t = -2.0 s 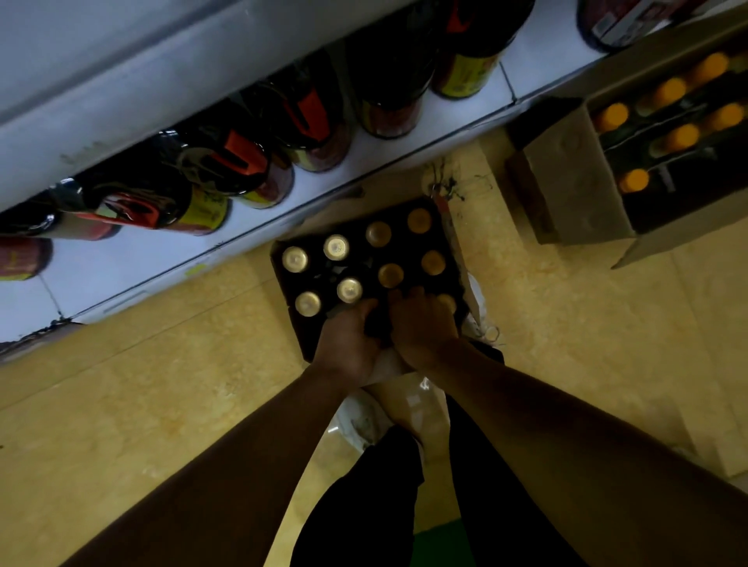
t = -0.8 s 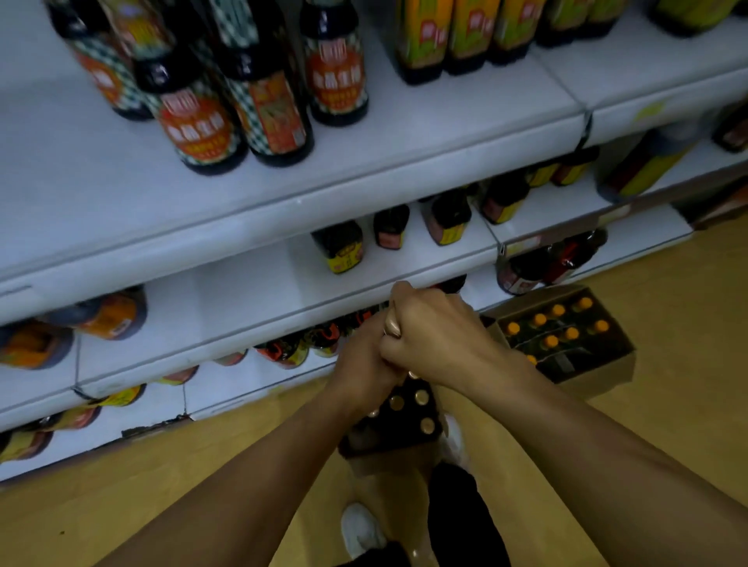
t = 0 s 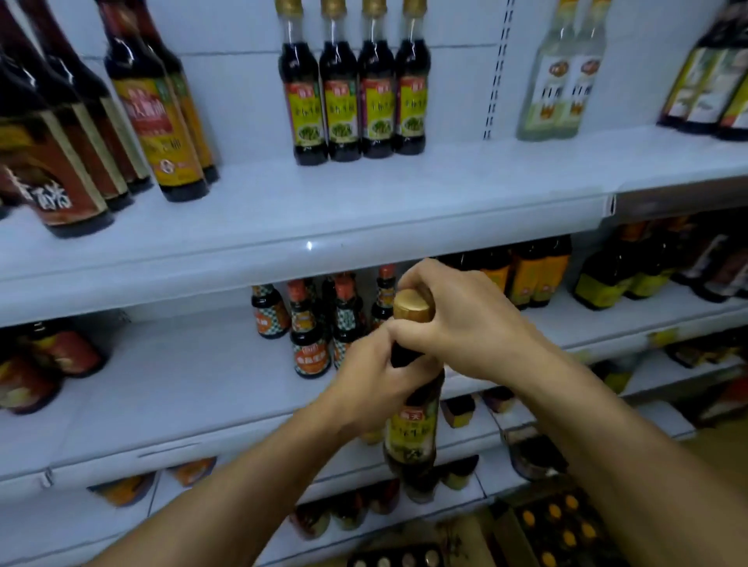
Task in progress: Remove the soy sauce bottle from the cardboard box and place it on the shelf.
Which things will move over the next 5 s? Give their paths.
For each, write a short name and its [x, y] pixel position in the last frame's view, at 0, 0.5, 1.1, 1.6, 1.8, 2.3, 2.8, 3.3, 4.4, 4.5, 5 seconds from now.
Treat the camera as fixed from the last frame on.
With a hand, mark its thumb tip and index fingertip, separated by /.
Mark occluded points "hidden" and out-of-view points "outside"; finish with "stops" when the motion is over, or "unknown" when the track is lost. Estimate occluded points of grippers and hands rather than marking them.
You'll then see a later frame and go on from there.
gold-capped soy sauce bottle with yellow label: [413, 397] [411, 278] [383, 122] [368, 104] [358, 90] [323, 109] [311, 107] [307, 104] [303, 85] stops
left hand: [441, 352]/[432, 340] [447, 184]/[444, 185] outside outside outside [327, 141]/[331, 121] [320, 157]/[323, 128] [318, 156]/[318, 124] [338, 150]/[333, 129] [354, 153]/[335, 125] [408, 195]/[398, 141]
right hand: [386, 321]/[395, 283] [380, 130]/[389, 76] [399, 89]/[395, 64] [357, 124]/[363, 87] [347, 109]/[351, 77] [308, 126]/[315, 109] [300, 124]/[308, 109] [297, 123]/[307, 108] [325, 127]/[327, 128] [334, 128]/[341, 134] [387, 164]/[390, 145]

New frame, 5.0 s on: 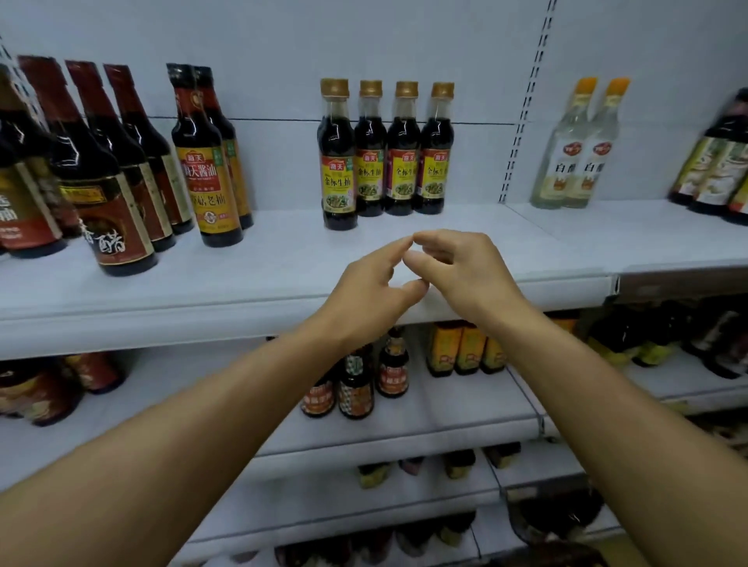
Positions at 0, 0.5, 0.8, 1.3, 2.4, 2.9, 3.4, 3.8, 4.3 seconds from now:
left hand: [424, 278]/[418, 227] [464, 399]/[474, 353] [442, 482]/[443, 439] outside/[410, 549] outside outside outside outside outside
right hand: [407, 250]/[411, 229] [452, 368]/[448, 348] [440, 459]/[444, 437] outside outside outside outside outside outside/[424, 564]

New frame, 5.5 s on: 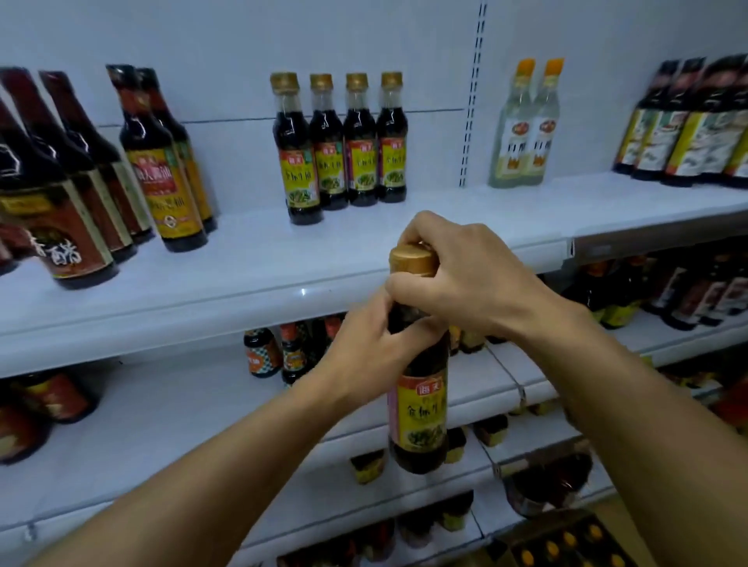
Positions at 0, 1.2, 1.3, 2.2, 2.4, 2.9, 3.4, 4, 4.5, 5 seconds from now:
gold-capped soy sauce bottle with yellow label: [417, 368] [364, 164] [361, 162] [340, 152] [339, 149] [335, 154] stops
left hand: [444, 315]/[442, 295] [382, 84]/[381, 94] [380, 83]/[377, 93] [348, 209]/[353, 190] [350, 214]/[356, 192] [356, 217]/[347, 198] [354, 220]/[336, 200] [361, 224]/[345, 202] [368, 236]/[360, 210] [379, 243]/[369, 213]
right hand: [387, 278]/[396, 253] [364, 220]/[356, 188] [361, 215]/[356, 185] [329, 193]/[339, 172] [327, 192]/[336, 172] [327, 189]/[336, 170] [326, 184]/[333, 167] [339, 196]/[339, 186] [352, 200]/[357, 184] [361, 205]/[366, 187]

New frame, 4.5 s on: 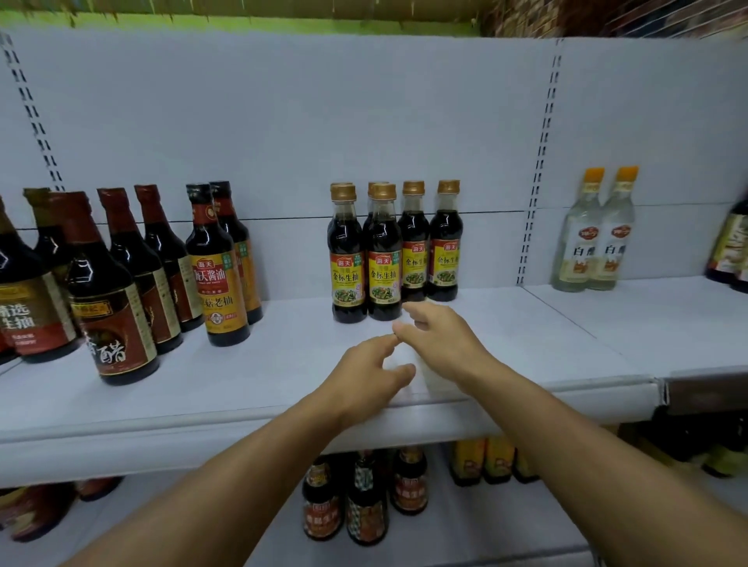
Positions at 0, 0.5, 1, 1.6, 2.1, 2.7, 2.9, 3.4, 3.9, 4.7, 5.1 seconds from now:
left hand: [411, 361]/[405, 326] [422, 384]/[414, 340] [433, 437]/[446, 392] [471, 549]/[494, 509] outside outside outside outside outside outside outside
right hand: [396, 319]/[404, 296] [405, 337]/[412, 309] [420, 385]/[422, 352] [462, 490]/[446, 476] outside/[475, 549] outside outside outside outside outside outside

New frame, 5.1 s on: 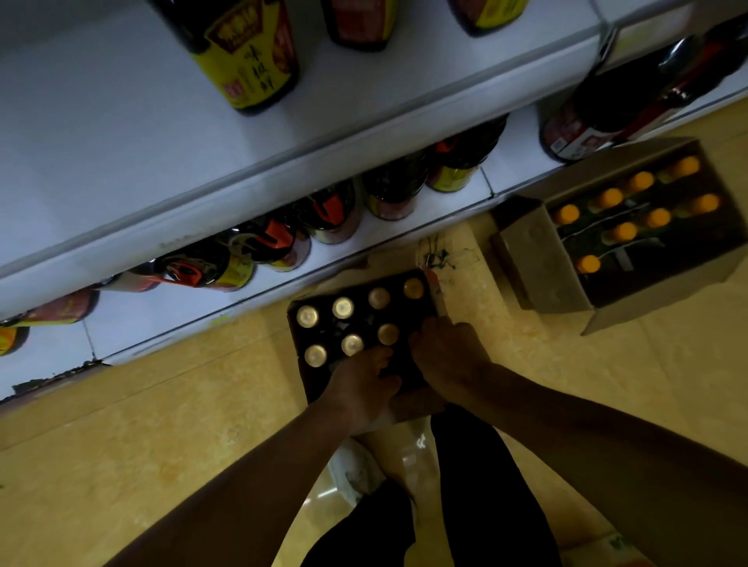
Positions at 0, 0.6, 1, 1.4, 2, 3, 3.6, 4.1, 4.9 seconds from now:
gold-capped soy sauce bottle with yellow label: [411, 351] [413, 386] hidden hidden hidden hidden hidden hidden hidden
left hand: [395, 378]/[391, 351] [461, 407]/[432, 331] unknown
right hand: [428, 359]/[426, 349] [417, 376]/[408, 310] unknown

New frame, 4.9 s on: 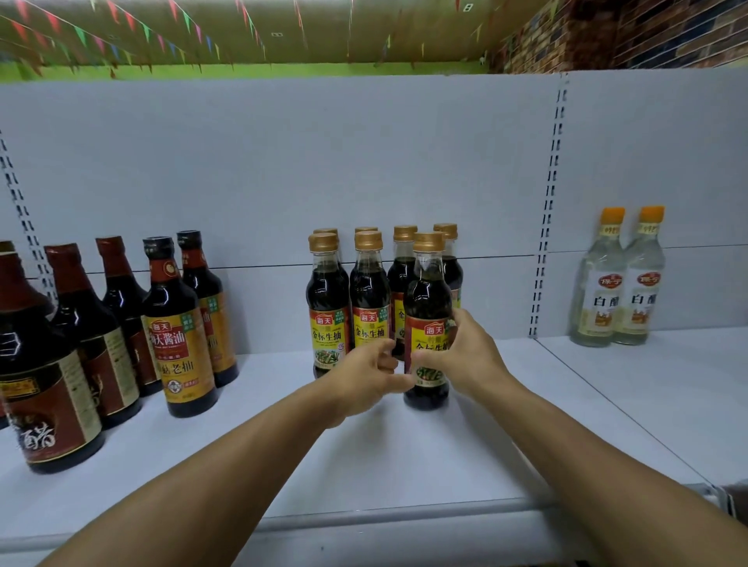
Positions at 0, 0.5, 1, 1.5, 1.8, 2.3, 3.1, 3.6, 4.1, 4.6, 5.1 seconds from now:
gold-capped soy sauce bottle with yellow label: [428, 324] [416, 314] [416, 313] [414, 311] [412, 310] [409, 308] [420, 302] [420, 302] [420, 302] hidden hidden
left hand: [425, 382]/[408, 345] [418, 391]/[412, 352] [427, 394]/[408, 348] [435, 394]/[419, 349] [441, 398]/[422, 351] [446, 409]/[431, 364] [427, 507]/[431, 446] outside outside outside outside
right hand: [409, 360]/[432, 318] [396, 347]/[422, 308] [397, 342]/[417, 307] [398, 338]/[416, 305] [397, 338]/[416, 306] [405, 354]/[426, 319] [413, 437]/[424, 385] outside/[403, 526] outside outside outside

